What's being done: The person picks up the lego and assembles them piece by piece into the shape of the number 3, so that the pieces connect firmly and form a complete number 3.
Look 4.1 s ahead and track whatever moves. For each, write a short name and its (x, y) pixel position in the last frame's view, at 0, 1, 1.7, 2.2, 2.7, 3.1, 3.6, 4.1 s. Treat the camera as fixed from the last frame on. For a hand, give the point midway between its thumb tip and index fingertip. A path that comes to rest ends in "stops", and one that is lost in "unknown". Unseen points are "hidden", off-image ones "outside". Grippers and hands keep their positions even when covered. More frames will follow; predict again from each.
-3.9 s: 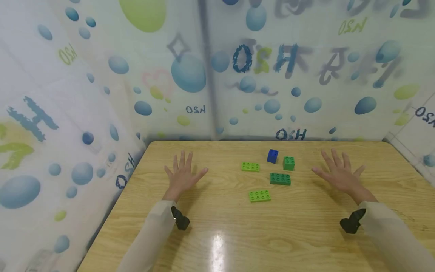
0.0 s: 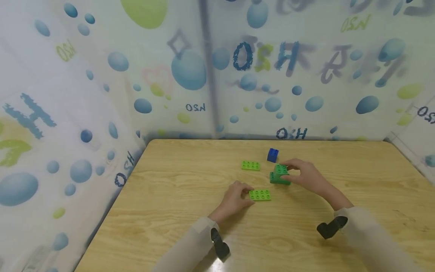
green square 2x2 lego brick: (281, 172) (267, 190) stops
right hand: (277, 171) (263, 189) (263, 190) (263, 190) (262, 191) (262, 191) (263, 190) (268, 182)

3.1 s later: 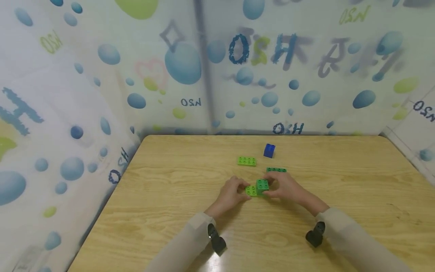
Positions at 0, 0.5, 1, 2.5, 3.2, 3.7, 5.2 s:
dark green 2x4 lego brick: (276, 170) (276, 170) (276, 170) (276, 173) (267, 172) (262, 180) (258, 182)
right hand: (258, 187) (259, 186) (264, 178) (277, 172) (269, 171) (263, 177) (259, 181)

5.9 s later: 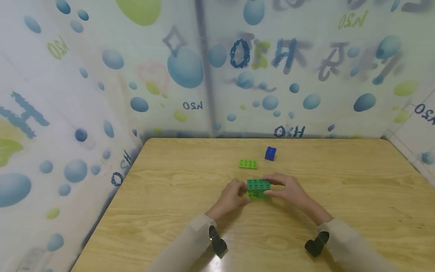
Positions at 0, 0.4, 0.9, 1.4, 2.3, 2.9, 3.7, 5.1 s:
blue square 2x2 lego brick: (271, 153) (271, 153) (271, 153) (271, 153) (269, 154) (269, 154) (269, 157) (266, 176)
right hand: (259, 184) (260, 184) (275, 167) (278, 154) (268, 150) (268, 151) (266, 154) (264, 172)

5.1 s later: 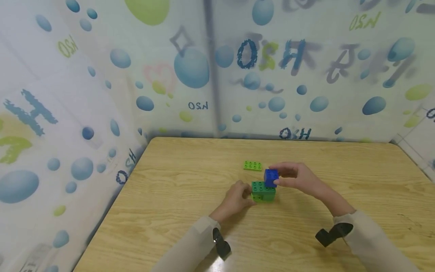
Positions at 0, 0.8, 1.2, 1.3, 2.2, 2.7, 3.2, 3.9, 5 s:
right hand: (269, 174) (269, 178) (268, 179) (268, 179) (268, 178) (269, 166) (258, 164) (255, 163) (254, 167)

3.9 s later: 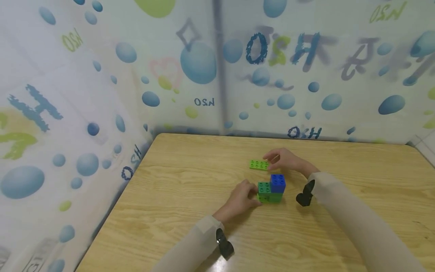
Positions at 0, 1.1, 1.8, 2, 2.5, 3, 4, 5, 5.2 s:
lime green flat 2x4 lego plate: (259, 165) (259, 165) (262, 164) (264, 163) (269, 160) (274, 162) (274, 177) stops
right hand: (262, 163) (261, 166) (264, 164) (266, 163) (272, 159) (277, 160) (279, 175) stops

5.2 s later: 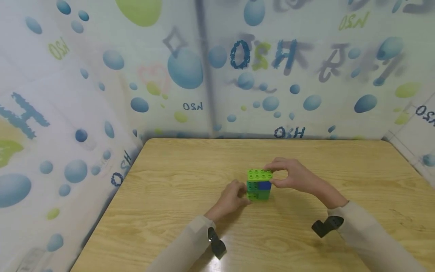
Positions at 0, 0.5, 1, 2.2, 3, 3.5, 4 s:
left hand: (246, 197) (247, 197) (247, 197) (247, 197) (243, 188) (246, 188) (247, 187)
right hand: (263, 175) (263, 176) (263, 176) (263, 178) (273, 179) (268, 190) (267, 188)

